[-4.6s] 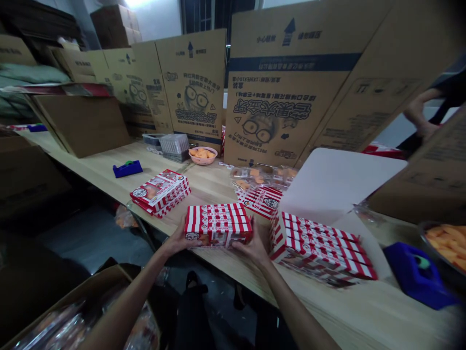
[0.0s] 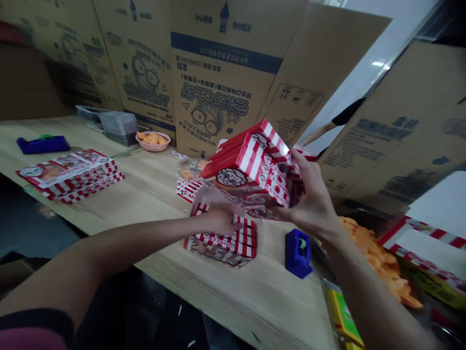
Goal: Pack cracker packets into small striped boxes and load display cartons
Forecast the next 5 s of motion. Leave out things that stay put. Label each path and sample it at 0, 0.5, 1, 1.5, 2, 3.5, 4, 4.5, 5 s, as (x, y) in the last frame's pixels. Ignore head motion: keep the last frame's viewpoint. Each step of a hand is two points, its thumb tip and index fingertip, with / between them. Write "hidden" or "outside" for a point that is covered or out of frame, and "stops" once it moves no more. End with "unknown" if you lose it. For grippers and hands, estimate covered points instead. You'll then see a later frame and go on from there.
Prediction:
bunch of small striped cracker boxes: (255, 170) (236, 192) (237, 196) (235, 200) (235, 199) (236, 203) (232, 202) hidden hidden
small striped cracker box: hidden hidden hidden hidden hidden (238, 190) (236, 191) (245, 174) (242, 186)
left hand: (244, 226)/(234, 222) (240, 247)/(228, 219) (239, 248)/(228, 222) (240, 252)/(228, 228) (241, 251)/(228, 226) (241, 253)/(229, 230) (229, 218)/(233, 209) (235, 232)/(229, 210) (234, 236)/(228, 211)
right hand: (268, 201)/(290, 148) (253, 202)/(247, 168) (248, 201)/(242, 170) (247, 208)/(237, 175) (247, 211)/(238, 179) (245, 185)/(236, 175) (242, 187)/(233, 177) (262, 173)/(255, 157) (257, 182)/(246, 168)

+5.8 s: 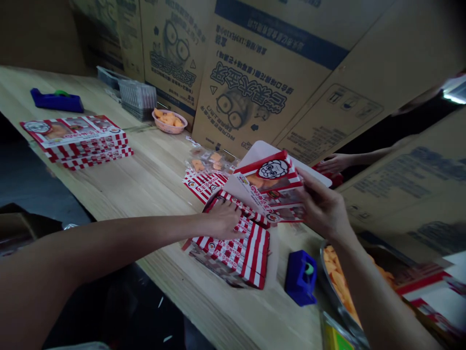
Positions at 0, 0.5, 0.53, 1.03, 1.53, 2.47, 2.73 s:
red-and-white striped display carton with lid: (232, 241) (233, 235) (232, 236) (240, 245) (242, 249) (240, 247) (238, 245)
small striped cracker box: (273, 187) (325, 208) (321, 208) (260, 199) (257, 200) (251, 201) hidden
left hand: (247, 240)/(236, 216) (242, 218)/(242, 208) (242, 220)/(241, 209) (247, 227)/(240, 211) (240, 227)/(242, 218) (239, 236)/(239, 225) (228, 213)/(230, 194)
right hand: (298, 189)/(297, 168) (361, 225)/(372, 197) (357, 224)/(368, 196) (278, 195)/(266, 179) unknown

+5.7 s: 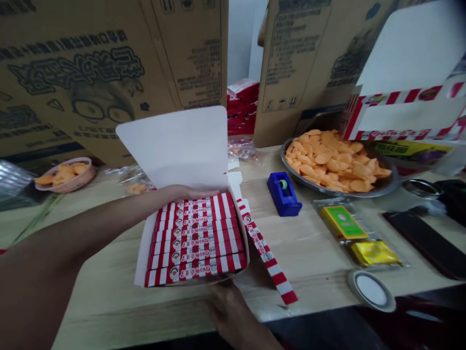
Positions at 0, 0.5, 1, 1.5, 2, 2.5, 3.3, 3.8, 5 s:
red-and-white striped display carton with lid: (193, 228) (193, 233) (197, 233) (199, 232) (194, 232) (197, 235) (209, 237) (210, 239) (213, 241)
small striped cracker box: (266, 258) (266, 258) (266, 258) (266, 258) (262, 252) (325, 202) (201, 177) (208, 180) (196, 197)
right hand: (207, 324)/(194, 288) (199, 300)/(199, 280) (200, 291)/(195, 277) (200, 289)/(198, 277) (241, 277)/(235, 253) (350, 201)/(332, 180) (193, 169)/(186, 165) (198, 175)/(190, 173) (186, 204)/(176, 195)

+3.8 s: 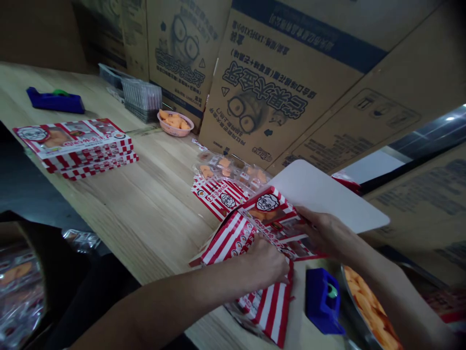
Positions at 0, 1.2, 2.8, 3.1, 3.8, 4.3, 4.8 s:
red-and-white striped display carton with lid: (251, 270) (248, 273) (242, 252) (241, 254) (243, 262) (240, 268) (240, 263)
small striped cracker box: (284, 224) (258, 224) hidden hidden hidden hidden hidden
left hand: (284, 279)/(272, 270) (275, 265)/(274, 269) unknown
right hand: (296, 220)/(283, 209) (260, 227)/(252, 210) (290, 265)/(291, 245) (275, 255)/(273, 237) (287, 257)/(274, 247) (240, 308)/(241, 260) (233, 317)/(236, 270)

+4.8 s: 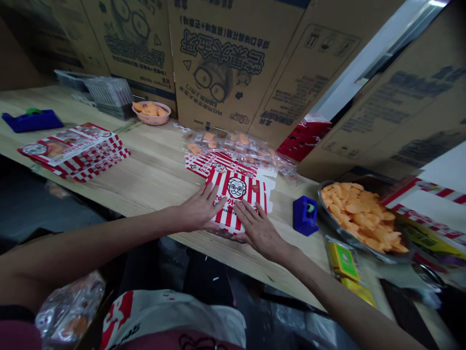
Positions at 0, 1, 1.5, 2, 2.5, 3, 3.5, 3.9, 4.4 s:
left hand: (218, 228)/(225, 199) (226, 230)/(234, 206) (224, 222)/(227, 206) (219, 221)/(228, 211) (212, 227)/(223, 215) (207, 222)/(224, 216) (212, 225)/(226, 217) (213, 227)/(228, 219) (219, 224)/(231, 216)
right hand: (235, 235)/(231, 207) (234, 231)/(235, 206) (240, 227)/(235, 209) (240, 227)/(233, 209) (241, 240)/(235, 218) (263, 237)/(257, 223) (254, 245)/(258, 228) (253, 244)/(256, 230) (254, 232)/(256, 219)

